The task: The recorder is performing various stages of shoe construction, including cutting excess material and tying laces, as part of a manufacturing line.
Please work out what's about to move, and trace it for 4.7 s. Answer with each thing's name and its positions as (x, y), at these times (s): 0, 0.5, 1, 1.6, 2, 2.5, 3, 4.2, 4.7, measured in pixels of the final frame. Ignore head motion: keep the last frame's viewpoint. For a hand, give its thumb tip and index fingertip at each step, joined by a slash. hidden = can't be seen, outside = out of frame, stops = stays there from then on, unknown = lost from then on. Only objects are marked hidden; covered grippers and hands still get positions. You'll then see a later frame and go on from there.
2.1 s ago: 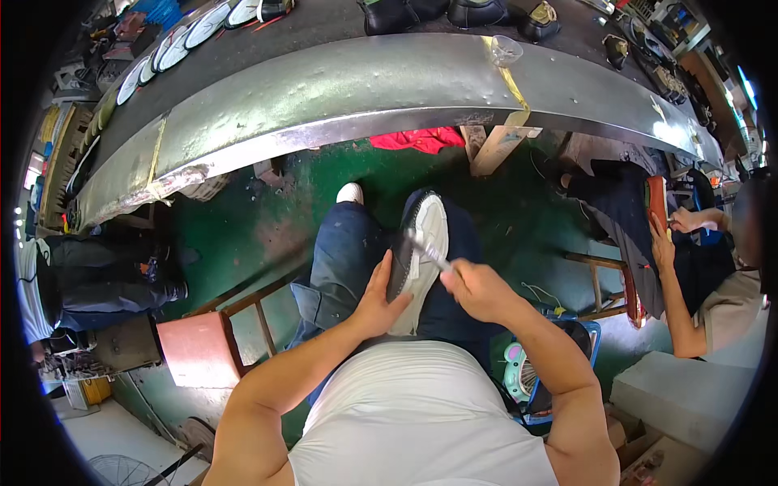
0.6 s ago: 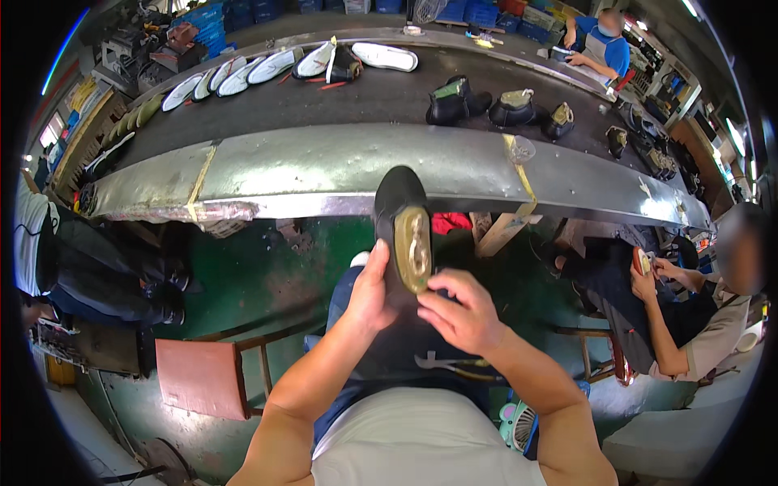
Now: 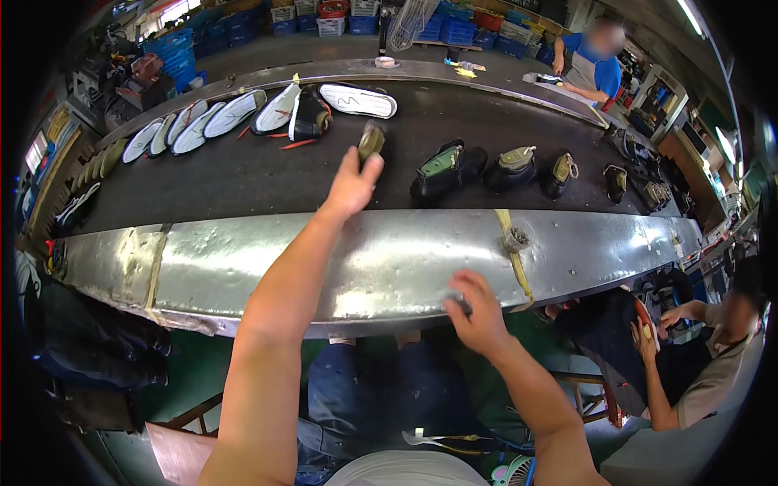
black shoe on green last: (440, 171) (442, 158) (415, 146) (413, 151) (417, 156) (430, 160) (438, 159) (482, 168) (482, 168)
black shoe with orange laces: (198, 129) (198, 129) (198, 129) (198, 129) (198, 129) (198, 129) (198, 129) (198, 129) (214, 125)
left hand: (378, 157)/(355, 145) (375, 178)/(361, 150) (378, 169)/(396, 163) (393, 183)/(395, 172) (404, 201)/(398, 179) (437, 213)/(409, 184) (442, 197)/(418, 176) (257, 134)/(241, 127) (214, 132)/(188, 135)
right hand: (447, 306)/(454, 282) (425, 170)/(475, 148) (400, 187)/(443, 142) (403, 206)/(432, 151) (409, 196)/(432, 166) (440, 168)/(446, 156) (453, 153)/(462, 157) (490, 152)/(495, 160) unknown

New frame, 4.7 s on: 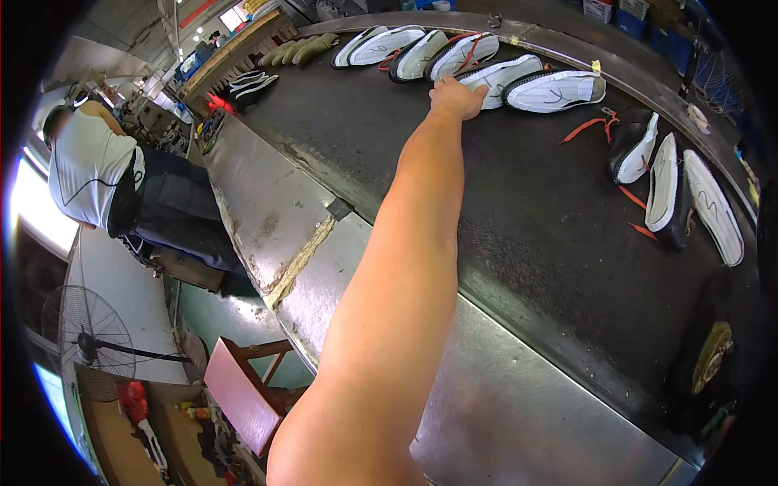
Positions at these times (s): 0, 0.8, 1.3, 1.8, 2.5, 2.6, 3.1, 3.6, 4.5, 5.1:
black shoe with orange laces: (496, 81) (347, 422) outside outside outside outside outside outside outside outside
left hand: (493, 91)/(451, 75) (343, 440)/(380, 365) outside outside outside outside outside outside outside outside

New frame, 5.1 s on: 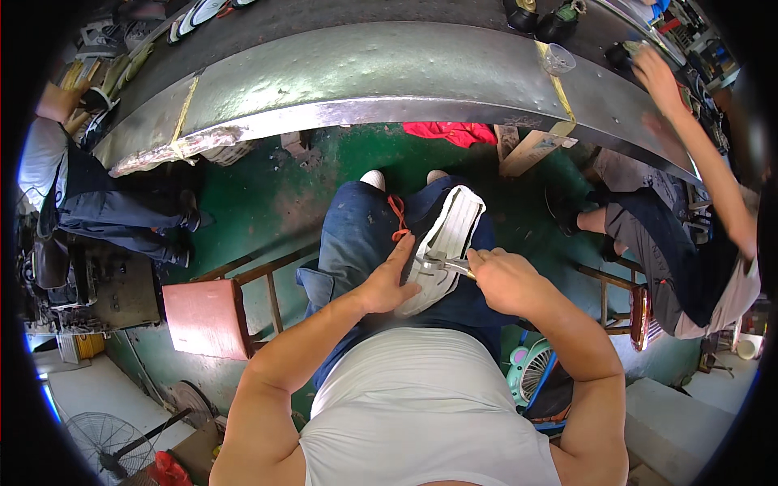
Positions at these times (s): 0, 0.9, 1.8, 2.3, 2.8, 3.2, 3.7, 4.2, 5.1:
metal lasting pliers: (458, 265) (474, 248) (468, 244) (445, 279) (497, 282) (492, 282) (473, 252) (460, 251) (460, 270)
black shoe with orange laces: (439, 250) (439, 246) (436, 243) (438, 245) (433, 222) (422, 250) (438, 246) stops
left hand: (418, 287)/(410, 236) (424, 251)/(423, 225) (421, 266)/(410, 231) (416, 290)/(405, 240) (403, 263)/(403, 203) (451, 210)/(441, 195) (422, 241)/(417, 246) (415, 216)/(425, 211) (439, 218)/(433, 207)
right hand: (481, 279)/(475, 260) (484, 269)/(483, 244) (468, 258)/(475, 262) (450, 292)/(461, 291) (486, 303)/(484, 291) (485, 303)/(483, 291) (479, 269)/(476, 243) (463, 269)/(469, 267) (460, 275)/(448, 281)

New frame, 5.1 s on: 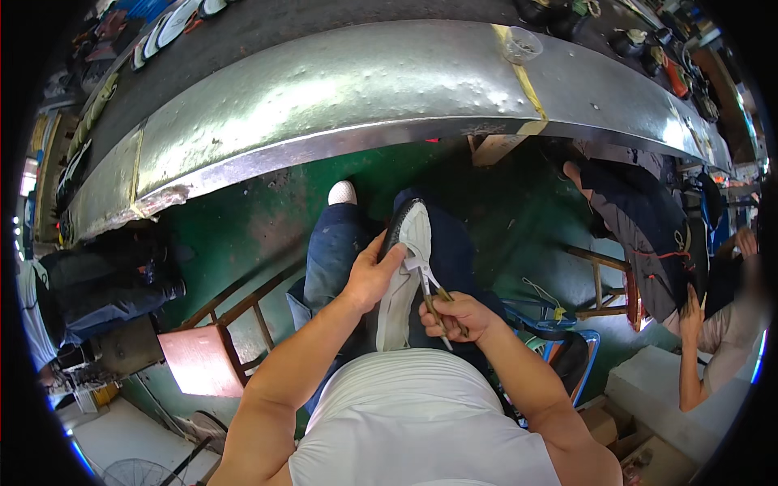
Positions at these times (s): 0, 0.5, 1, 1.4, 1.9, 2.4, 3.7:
metal lasting pliers: (433, 295) (434, 242) (435, 304) (425, 301) (423, 317) (428, 300) (433, 310)
left hand: (403, 246)/(398, 230) (407, 244)/(406, 236) (410, 248)/(410, 240) (412, 252)/(410, 243) (410, 242)/(410, 240) (412, 246)/(409, 240) (412, 267)/(407, 250)
right hand: (432, 302)/(421, 307) (439, 254)/(449, 268) (454, 323)/(447, 297) (431, 319)/(427, 303) (438, 340)/(435, 324) (451, 312)/(443, 299) (439, 328)/(445, 319)

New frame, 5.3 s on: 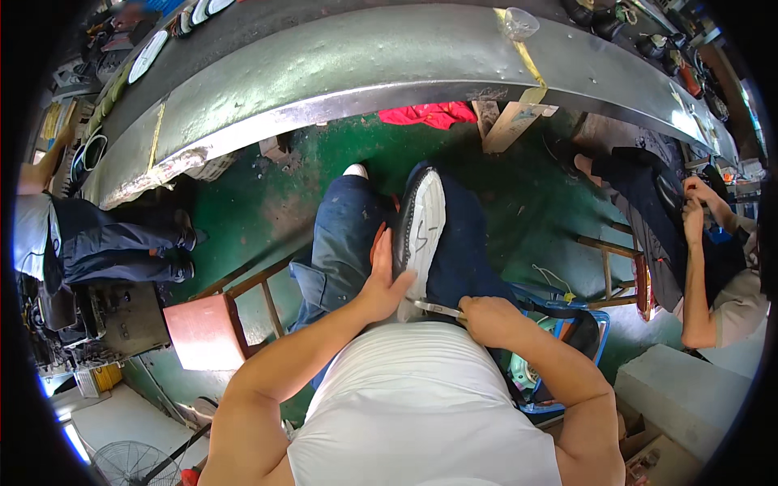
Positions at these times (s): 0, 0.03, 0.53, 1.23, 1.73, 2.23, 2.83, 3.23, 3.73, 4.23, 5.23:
metal lasting pliers: (447, 311) (448, 311) (450, 275) (460, 53) (469, 56) stops
black shoe with orange laces: (419, 243) (418, 244) (418, 236) (397, 228) (376, 218) (381, 226) (381, 222) stops
left hand: (408, 274)/(384, 227) (405, 279)/(381, 231) (411, 283)/(383, 222) (362, 196)/(396, 208) (388, 233)/(391, 220) (332, 157)/(342, 170) (387, 205)/(394, 212) (365, 206)/(376, 196) (320, 240)/(307, 187) (337, 214)/(343, 210) (369, 212)/(375, 205)
right hand: (465, 317)/(471, 311) (466, 317)/(473, 311) (454, 293)/(465, 296) (449, 80)/(464, 65) (410, 216)/(431, 232) (411, 144)/(442, 145) (386, 206)/(393, 202) (385, 207)/(374, 212) (400, 186)/(391, 181) (417, 188)/(413, 199) (391, 221)/(390, 221)

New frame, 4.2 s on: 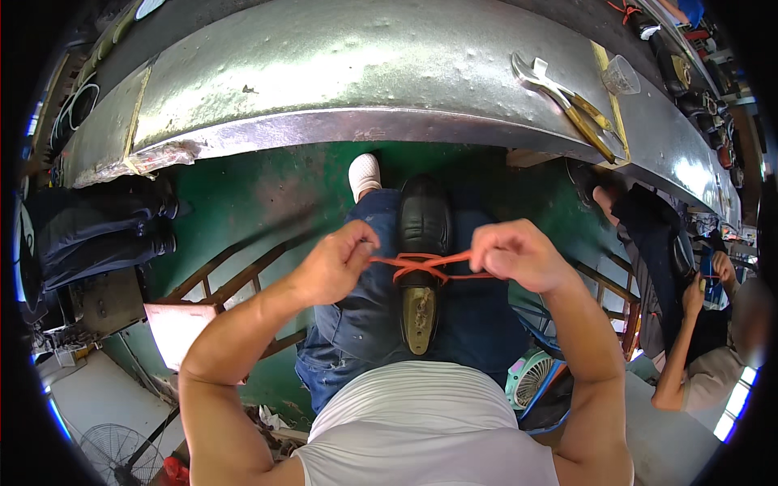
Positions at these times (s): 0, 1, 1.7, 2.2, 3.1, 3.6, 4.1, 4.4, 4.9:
metal lasting pliers: (565, 101) (565, 101) (565, 101) (565, 101) (560, 101) (559, 102) (543, 93) (548, 124) (507, 241)
black shoe with orange laces: (422, 264) (422, 265) (427, 256) (392, 291) outside stops
black shoe with orange laces: hidden hidden outside outside outside outside outside (345, 205) (435, 313)
left hand: (368, 251)/(375, 247) (412, 263)/(422, 258) (453, 321)/(406, 257) (389, 352)/(376, 262) outside outside outside (316, 311)/(310, 259) (475, 319)/(470, 279)
right hand: (483, 259)/(474, 268) (435, 274)/(432, 273) (445, 309)/(448, 300) (500, 327)/(509, 306) (561, 121)/(573, 97) (565, 124)/(573, 107) (549, 112)/(564, 90) (542, 141)/(567, 126) (491, 268)/(496, 242)

